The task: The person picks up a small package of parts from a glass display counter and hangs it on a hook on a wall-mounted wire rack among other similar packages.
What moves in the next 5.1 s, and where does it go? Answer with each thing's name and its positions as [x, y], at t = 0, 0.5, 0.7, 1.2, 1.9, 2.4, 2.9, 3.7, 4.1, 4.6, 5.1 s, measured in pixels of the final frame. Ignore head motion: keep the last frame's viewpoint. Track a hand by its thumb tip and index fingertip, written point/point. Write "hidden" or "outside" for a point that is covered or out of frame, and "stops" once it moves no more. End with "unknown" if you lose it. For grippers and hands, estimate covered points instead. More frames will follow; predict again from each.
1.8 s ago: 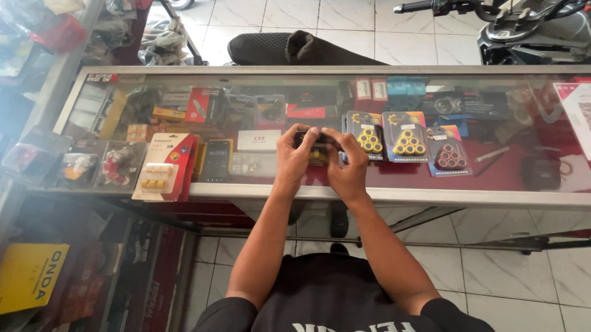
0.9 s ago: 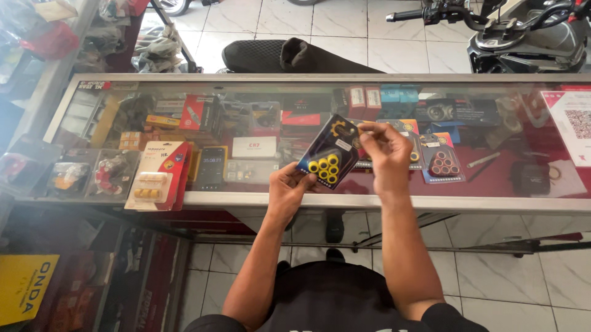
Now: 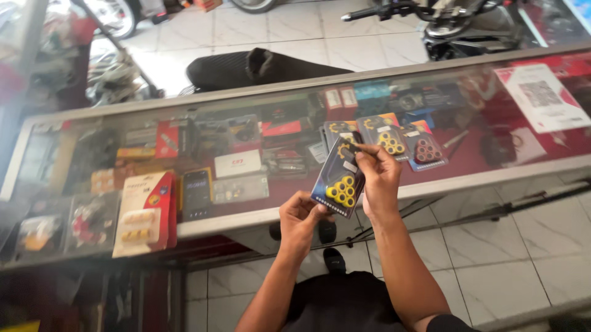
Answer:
dark blister packs of yellow rollers: [341, 177] [381, 203] [408, 211] [541, 253] outside outside outside outside outside outside outside
left hand: [325, 204]/[322, 204] [355, 220]/[356, 218] [380, 227]/[381, 226] [534, 275]/[530, 254] outside outside outside outside outside outside outside
right hand: [359, 154]/[357, 148] [408, 187]/[409, 180] [438, 197]/[438, 191] [575, 243]/[579, 232] outside outside outside outside outside outside outside

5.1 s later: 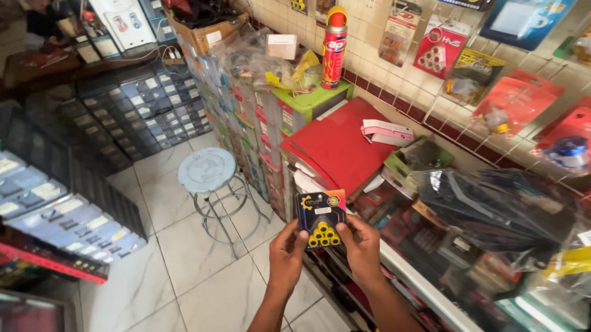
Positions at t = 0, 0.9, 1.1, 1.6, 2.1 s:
dark blister packs of yellow rollers: [321, 219] [335, 130] [347, 109] [370, 57] outside
left hand: [306, 233]/[307, 220] [317, 125]/[317, 123] [332, 100]/[334, 95] [359, 46]/[356, 44] outside
right hand: [338, 224]/[333, 217] [344, 142]/[347, 138] [357, 123]/[360, 119] [383, 69]/[387, 65] outside

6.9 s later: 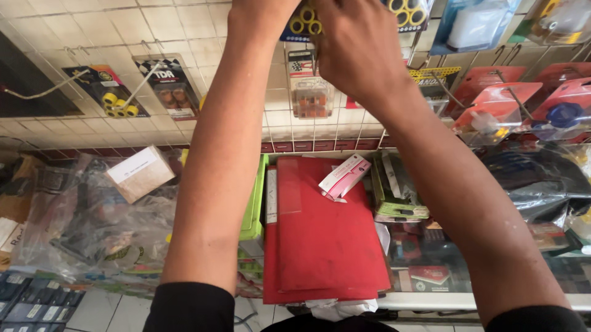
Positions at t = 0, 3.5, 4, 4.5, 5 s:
dark blister packs of yellow rollers: [312, 13] [323, 21] [326, 20] [329, 18] [323, 18]
right hand: [332, 33]/[322, 4] [332, 51]/[327, 6] [339, 50]/[331, 7] [346, 39]/[321, 8] [339, 36]/[317, 4]

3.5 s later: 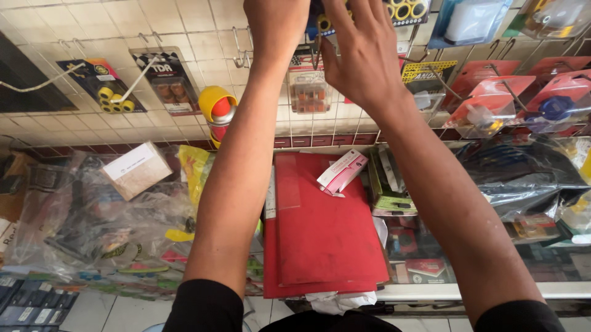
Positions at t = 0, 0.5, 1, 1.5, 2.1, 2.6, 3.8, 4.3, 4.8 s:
dark blister packs of yellow rollers: [323, 11] [326, 10] [329, 9] [322, 9] [324, 15] [326, 14] [324, 26] hidden hidden
right hand: [332, 42]/outside [339, 41]/outside [346, 30]/outside [339, 27]/outside [341, 30]/[321, 9] [340, 33]/[325, 4] [337, 158]/[337, 129] [328, 205]/[319, 176] [313, 316]/[286, 290]

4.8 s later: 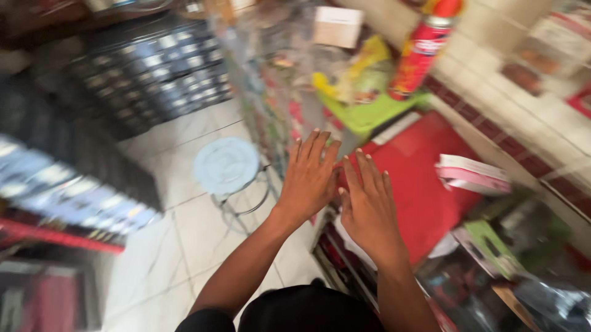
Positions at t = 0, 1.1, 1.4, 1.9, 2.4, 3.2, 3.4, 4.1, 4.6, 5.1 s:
left hand: [333, 171]/[336, 141] outside outside outside unknown
right hand: [343, 192]/[347, 157] outside outside outside unknown

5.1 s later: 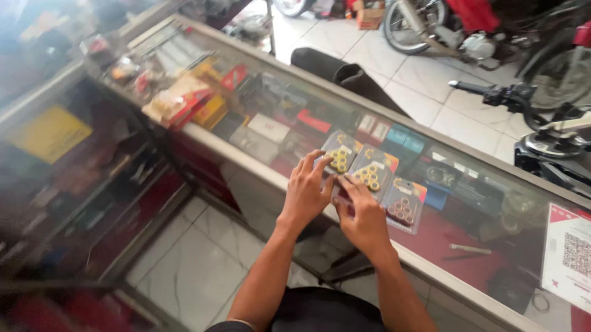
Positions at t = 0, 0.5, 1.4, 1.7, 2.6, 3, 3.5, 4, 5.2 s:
dark blister pack of yellow rollers: [341, 154] [341, 154] [341, 154] [335, 152] [329, 153] [326, 165] [335, 192] [410, 239] outside
left hand: [333, 177]/[329, 158] [326, 155]/[315, 140] [342, 165]/[333, 140] [338, 161]/[327, 140] [328, 157]/[321, 143] [313, 160]/[309, 143] [319, 173]/[318, 158] [393, 221]/[399, 210] outside
right hand: [337, 203]/[340, 178] [325, 174]/[330, 155] [344, 180]/[357, 162] [345, 181]/[360, 162] [344, 176]/[367, 155] [327, 164]/[355, 146] [353, 179]/[359, 167] [426, 252]/[459, 244] outside

